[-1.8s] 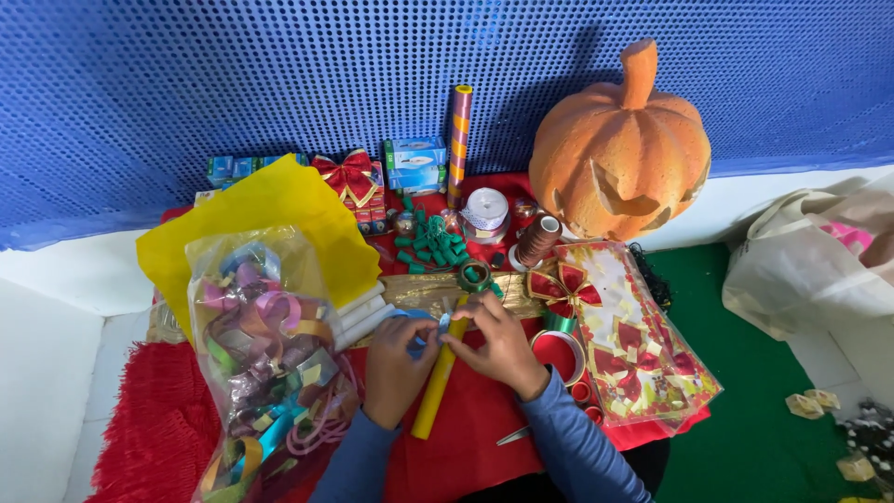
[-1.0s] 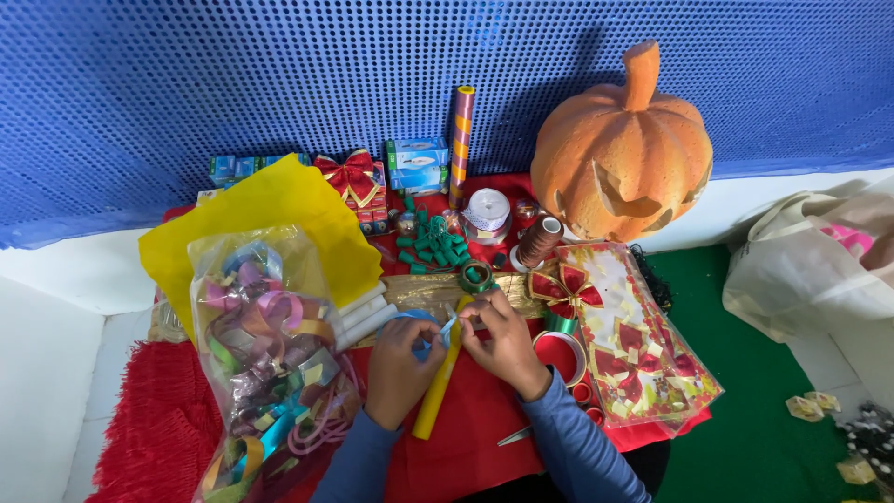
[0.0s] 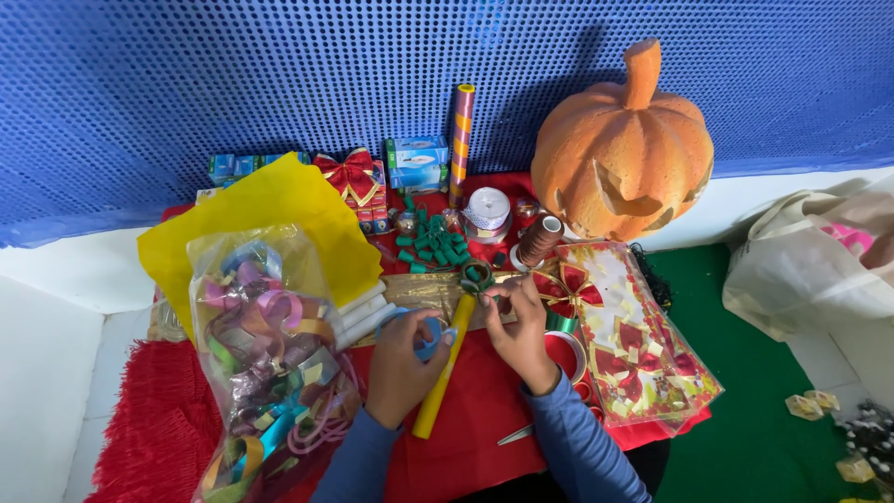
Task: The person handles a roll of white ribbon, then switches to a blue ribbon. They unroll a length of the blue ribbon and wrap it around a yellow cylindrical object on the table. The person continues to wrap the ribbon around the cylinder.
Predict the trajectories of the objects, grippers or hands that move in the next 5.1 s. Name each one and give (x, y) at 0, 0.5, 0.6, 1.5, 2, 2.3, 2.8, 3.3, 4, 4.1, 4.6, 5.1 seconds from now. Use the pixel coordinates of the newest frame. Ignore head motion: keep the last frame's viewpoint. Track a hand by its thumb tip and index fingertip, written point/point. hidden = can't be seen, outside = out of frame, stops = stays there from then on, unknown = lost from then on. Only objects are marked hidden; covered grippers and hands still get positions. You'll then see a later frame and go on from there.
left hand: (447, 336)/(439, 316) (445, 333)/(431, 299) (441, 332)/(429, 299) (446, 335)/(443, 334) (436, 328)/(435, 332) (437, 329)/(440, 329) (438, 330)/(441, 328) (439, 328)/(440, 324) (404, 314)/(409, 301) (408, 317)/(411, 304) (406, 319)/(411, 304) (400, 319)/(405, 302)
right hand: (488, 297)/(486, 294) (465, 315)/(465, 309) (461, 319)/(458, 316) (460, 318)/(458, 315) (449, 328)/(449, 324) (447, 327)/(448, 323) (445, 328)/(444, 321) (447, 329)/(446, 322) (589, 264)/(588, 262) (598, 264)/(599, 263) (569, 266)/(569, 255) (457, 342)/(423, 334)

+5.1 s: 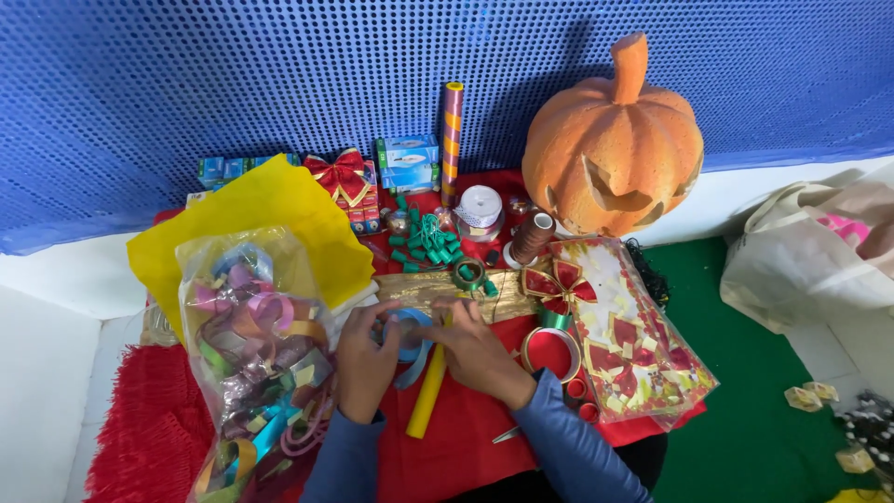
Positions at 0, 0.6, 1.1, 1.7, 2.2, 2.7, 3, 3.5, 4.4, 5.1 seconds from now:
left hand: (392, 320)/(397, 302) (397, 319)/(401, 304) (400, 322)/(406, 306) (404, 325)/(409, 310) (401, 321)/(404, 307) (432, 337)/(443, 309) (425, 343)/(436, 299) (415, 354)/(386, 292) (353, 329)/(294, 300) (391, 327)/(397, 303)
right hand: (451, 341)/(416, 334) (452, 322)/(441, 317) (442, 334)/(440, 319) (452, 317)/(453, 310) (498, 290)/(490, 279) (518, 288)/(516, 281) (530, 294)/(529, 287) (528, 294)/(528, 289) (552, 283)/(547, 276) (595, 271)/(600, 264)

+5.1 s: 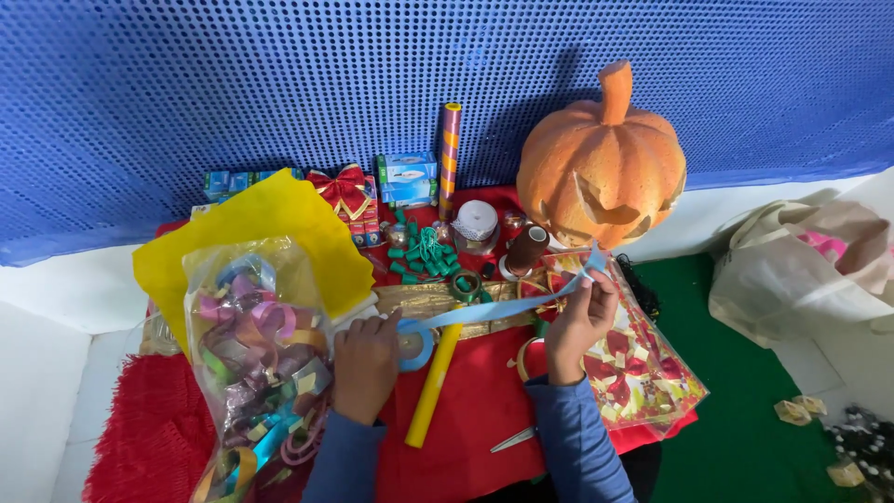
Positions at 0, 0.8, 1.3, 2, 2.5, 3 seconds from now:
left hand: (392, 338)/(398, 314) (385, 331)/(401, 332) (401, 333)/(403, 323) (394, 340)/(399, 322) (398, 337)/(401, 331) (421, 349)/(422, 328)
right hand: (589, 282)/(594, 275) (610, 277)/(667, 282) (627, 279)/(683, 289) (672, 291)/(726, 312) (679, 294)/(728, 317) (685, 298)/(729, 320)

